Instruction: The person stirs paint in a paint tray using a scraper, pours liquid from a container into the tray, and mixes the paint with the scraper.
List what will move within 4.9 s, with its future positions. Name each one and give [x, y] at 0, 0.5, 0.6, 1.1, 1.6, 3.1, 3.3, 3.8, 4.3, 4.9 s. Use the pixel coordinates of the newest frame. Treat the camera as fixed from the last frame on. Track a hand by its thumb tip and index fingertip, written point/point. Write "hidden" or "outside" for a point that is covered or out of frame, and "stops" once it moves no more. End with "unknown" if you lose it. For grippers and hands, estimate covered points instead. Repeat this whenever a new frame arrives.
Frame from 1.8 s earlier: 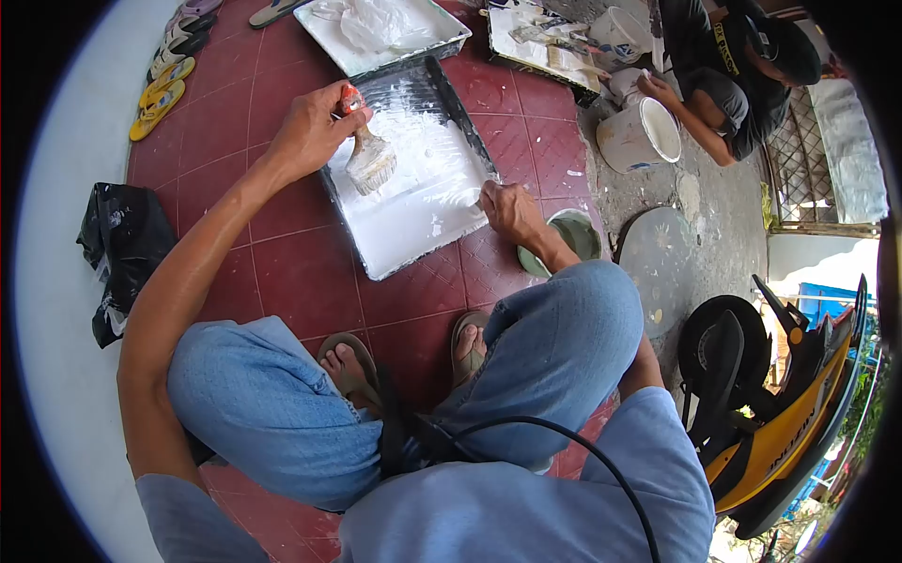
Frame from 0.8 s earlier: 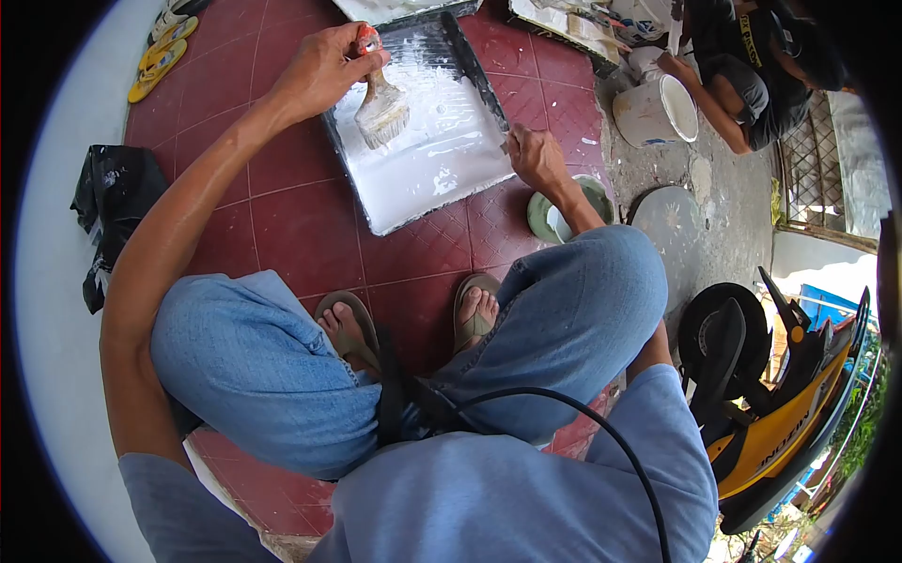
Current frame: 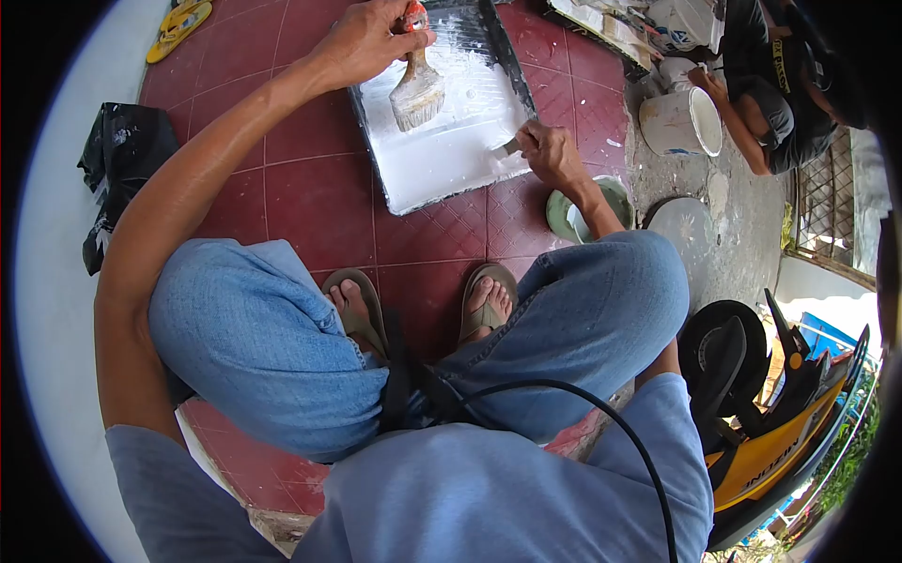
paintbrush with red-tipped wooden handle: [417, 69] [413, 66] [412, 64] [404, 67] [394, 67] [393, 78] [396, 78] [397, 78] [408, 82] [417, 81]
small paint-covered scraper: [509, 148] [514, 136] [507, 151] [446, 153] [430, 166] [436, 155] [418, 172] [458, 156] [472, 153] [485, 158]
left hand: [429, 37]/[415, 37] [426, 33]/[412, 31] [424, 32]/[411, 31] [410, 26]/[388, 25] [404, 25]/[378, 28] [402, 26]/[379, 33] [405, 26]/[381, 33] [407, 29]/[384, 35] [418, 34]/[397, 38] [428, 37]/[402, 40]
right hand: [524, 134]/[523, 138] [529, 123]/[530, 128] [507, 141]/[510, 143] [459, 139]/[464, 141] [438, 167]/[439, 165] [438, 150]/[443, 146] [426, 159]/[433, 158] [464, 151]/[471, 151] [486, 140]/[486, 140] [503, 143]/[506, 145]

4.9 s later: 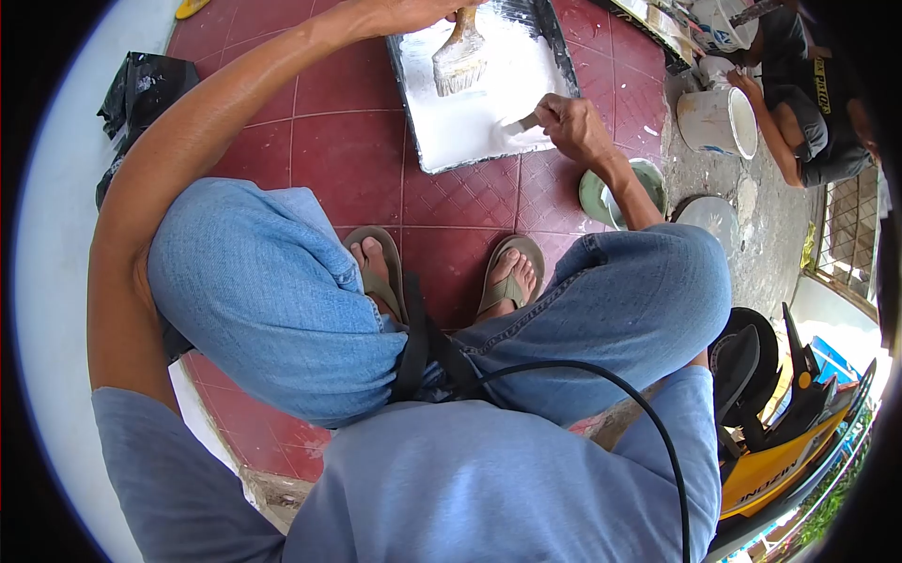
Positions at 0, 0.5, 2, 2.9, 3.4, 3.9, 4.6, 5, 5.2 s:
small paint-covered scraper: [524, 124] [573, 109] [572, 92] [538, 119] [466, 131] [459, 113] [447, 116] [437, 136] [455, 136]
right hand: [544, 111]/[546, 114] [574, 98]/[576, 102] [580, 85]/[585, 89] [544, 113]/[548, 113] [473, 137]/[473, 127] [462, 114]/[468, 111] [450, 118]/[457, 113] [444, 132]/[446, 126] [462, 127]/[463, 122]

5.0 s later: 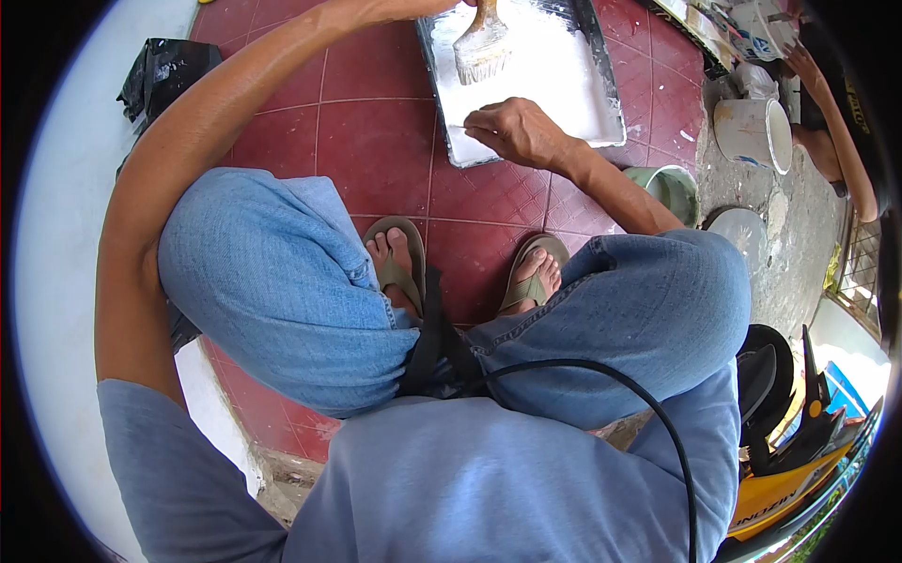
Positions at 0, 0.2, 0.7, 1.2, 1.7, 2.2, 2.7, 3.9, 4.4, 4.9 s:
small paint-covered scraper: [467, 129] [486, 130] [535, 109] [586, 106] [552, 111] [483, 119] [614, 110] [596, 99] [601, 115] [591, 110]
right hand: [474, 126]/[476, 120] [493, 122]/[494, 117] [544, 100]/[545, 99] [596, 102]/[600, 103] [560, 110]/[563, 110] [490, 122]/[491, 115] [620, 101]/[623, 104] [608, 96]/[610, 96] [600, 111]/[605, 112] [595, 111]/[601, 111]

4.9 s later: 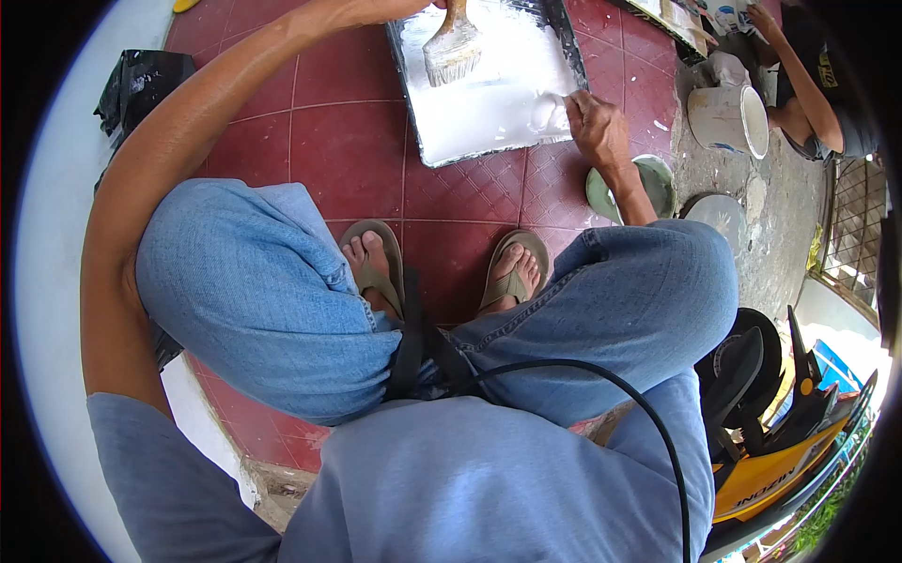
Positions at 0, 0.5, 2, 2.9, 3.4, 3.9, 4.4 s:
small paint-covered scraper: [562, 103] [507, 108] [579, 103] [505, 108] [448, 120] [475, 134] [468, 112]
right hand: [567, 104]/[573, 104] [508, 107]/[519, 109] [591, 97]/[595, 96] [511, 105]/[518, 106] [453, 119]/[459, 117] [481, 129]/[489, 127] [474, 113]/[486, 112]

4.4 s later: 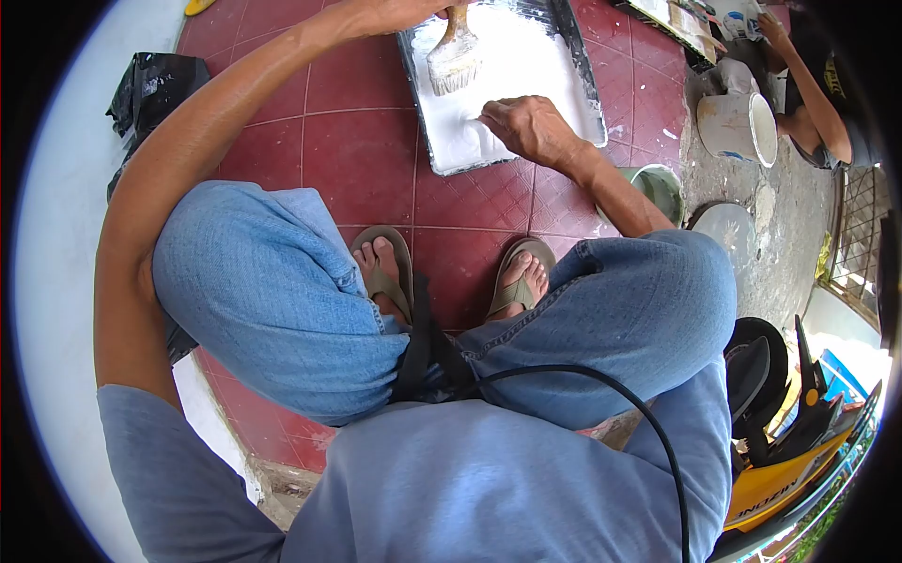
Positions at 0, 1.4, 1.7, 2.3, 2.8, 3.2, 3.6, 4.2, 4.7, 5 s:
paintbrush with red-tipped wooden handle: [457, 34] [449, 36] [451, 35] [462, 40] [471, 42] stops
small paint-covered scraper: [478, 121] [461, 120] [472, 148] [512, 117] [515, 140] [534, 139] [545, 139] [558, 123] [584, 125] [570, 134]
left hand: outside outside outside [482, 4]/[467, 7] [485, 7]/[461, 15] [486, 9]/[466, 16] [489, 13]/[467, 19] stops
right hand: [483, 122]/[495, 122] [469, 119]/[473, 114] [479, 147]/[485, 143] [517, 117]/[522, 118] [519, 148]/[526, 145] [540, 143]/[545, 143] [557, 138]/[561, 141] [568, 125]/[574, 127] [583, 124]/[589, 128] [578, 130]/[584, 134]

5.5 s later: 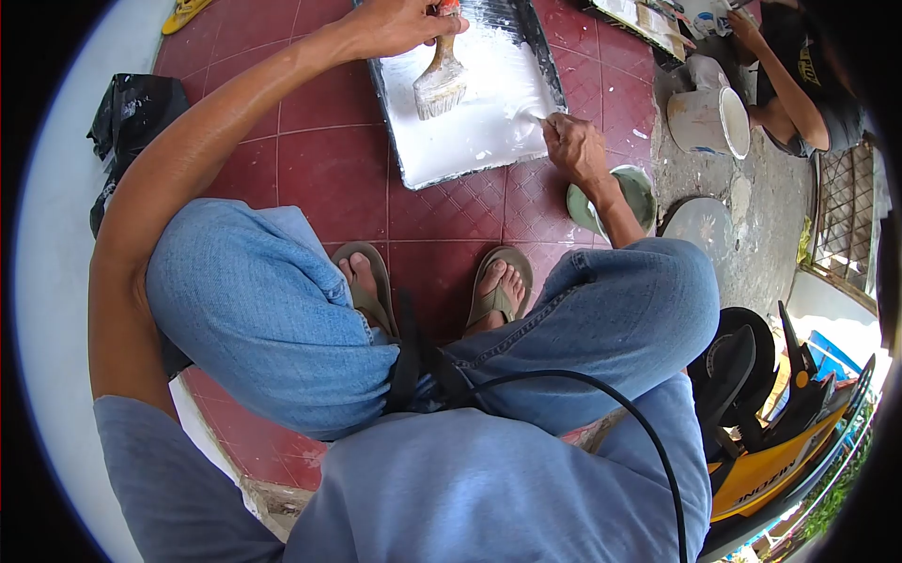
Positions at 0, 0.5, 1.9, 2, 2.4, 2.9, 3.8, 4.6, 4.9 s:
paintbrush with red-tipped wooden handle: [444, 61] [442, 56] [421, 52] [421, 51] [423, 53] [429, 53] [436, 58] stops
small paint-covered scraper: [540, 122] [529, 144] [452, 160] [453, 134] [429, 145] [467, 153] [533, 132] [534, 123] [539, 119]
left hand: [455, 22]/[429, 23] [460, 18]/[437, 21] [429, 8]/[409, 17] [434, 10]/[414, 18] [439, 9]/[417, 18] [443, 10]/[419, 17] [452, 27]/[434, 29] stops
right hand: [545, 124]/[549, 128] [539, 137]/[542, 140] [458, 162]/[467, 158] [457, 136]/[467, 134] [436, 149]/[444, 145] [474, 156]/[483, 157] [535, 133]/[541, 135] [543, 126]/[548, 129] [540, 124]/[545, 129]

